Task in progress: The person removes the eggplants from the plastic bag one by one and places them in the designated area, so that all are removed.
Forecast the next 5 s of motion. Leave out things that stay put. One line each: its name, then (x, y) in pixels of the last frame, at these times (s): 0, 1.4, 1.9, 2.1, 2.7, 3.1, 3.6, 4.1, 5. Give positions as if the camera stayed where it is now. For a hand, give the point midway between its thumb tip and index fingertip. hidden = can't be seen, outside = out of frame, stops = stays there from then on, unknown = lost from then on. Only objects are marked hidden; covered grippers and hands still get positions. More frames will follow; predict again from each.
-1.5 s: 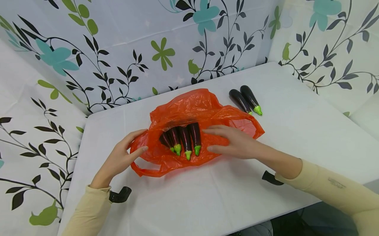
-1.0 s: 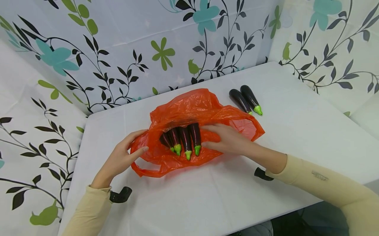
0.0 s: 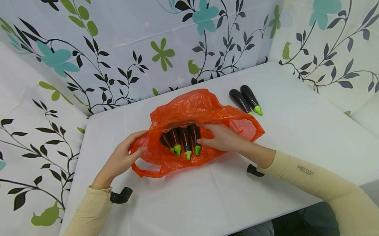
dark purple eggplant with green stem: (195, 138) (196, 138) (196, 138) (196, 138) (199, 140) (202, 139) (204, 138) (204, 140) (212, 137)
right hand: (194, 133) (189, 134) (188, 134) (188, 135) (189, 136) (192, 136) (192, 135) (194, 140) (206, 141)

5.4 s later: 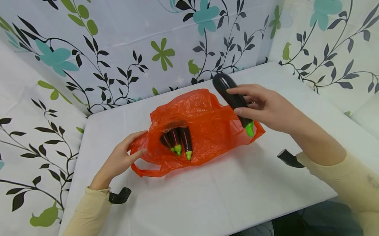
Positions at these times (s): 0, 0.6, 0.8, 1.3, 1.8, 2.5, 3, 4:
dark purple eggplant with green stem: (233, 100) (259, 82) (263, 85) (266, 94) (266, 97) (263, 96) stops
right hand: (229, 103) (254, 82) (257, 84) (259, 91) (258, 95) (256, 95) (255, 94) (260, 84)

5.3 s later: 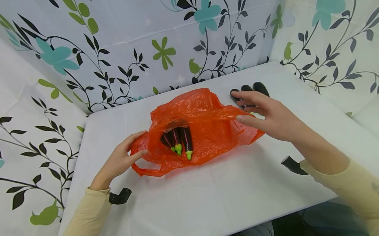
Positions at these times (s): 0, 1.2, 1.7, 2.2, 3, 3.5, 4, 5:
right hand: (232, 108) (201, 140) (196, 138) (191, 135) (185, 135) (182, 135) (181, 135) (179, 135)

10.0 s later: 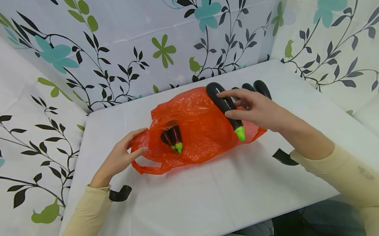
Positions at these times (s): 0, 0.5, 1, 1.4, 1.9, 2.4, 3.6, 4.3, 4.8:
dark purple eggplant with green stem: (226, 108) (256, 82) (275, 80) (282, 84) (282, 90) (280, 92) (275, 91) stops
right hand: (220, 106) (249, 77) (268, 75) (275, 79) (274, 86) (271, 88) (268, 87) (269, 85) (272, 78)

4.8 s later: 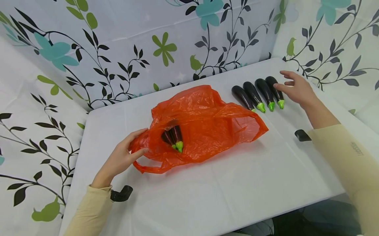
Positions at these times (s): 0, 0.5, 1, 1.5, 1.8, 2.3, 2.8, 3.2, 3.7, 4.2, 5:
right hand: (274, 77) (263, 82) (237, 105) (215, 112) (203, 115) (191, 134) (183, 139) (180, 132) (181, 128) unknown

